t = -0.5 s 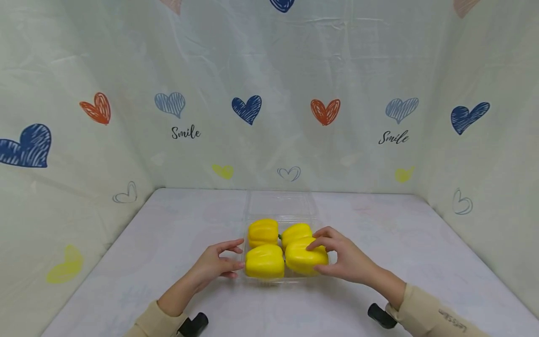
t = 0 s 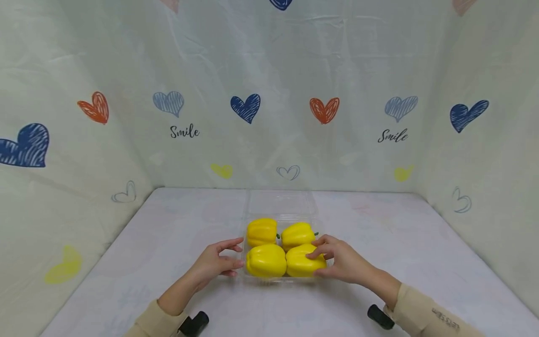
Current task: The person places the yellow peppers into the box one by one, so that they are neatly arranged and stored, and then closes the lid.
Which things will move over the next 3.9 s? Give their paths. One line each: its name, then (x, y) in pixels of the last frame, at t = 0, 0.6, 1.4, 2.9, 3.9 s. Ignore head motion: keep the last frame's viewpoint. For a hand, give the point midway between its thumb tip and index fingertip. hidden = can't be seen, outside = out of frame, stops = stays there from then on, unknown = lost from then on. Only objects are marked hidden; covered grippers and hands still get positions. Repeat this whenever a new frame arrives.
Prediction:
left hand: (241, 253) (238, 247) (239, 219) (238, 224) (239, 258)
right hand: (308, 270) (314, 250) (321, 220) (324, 217) (331, 252)

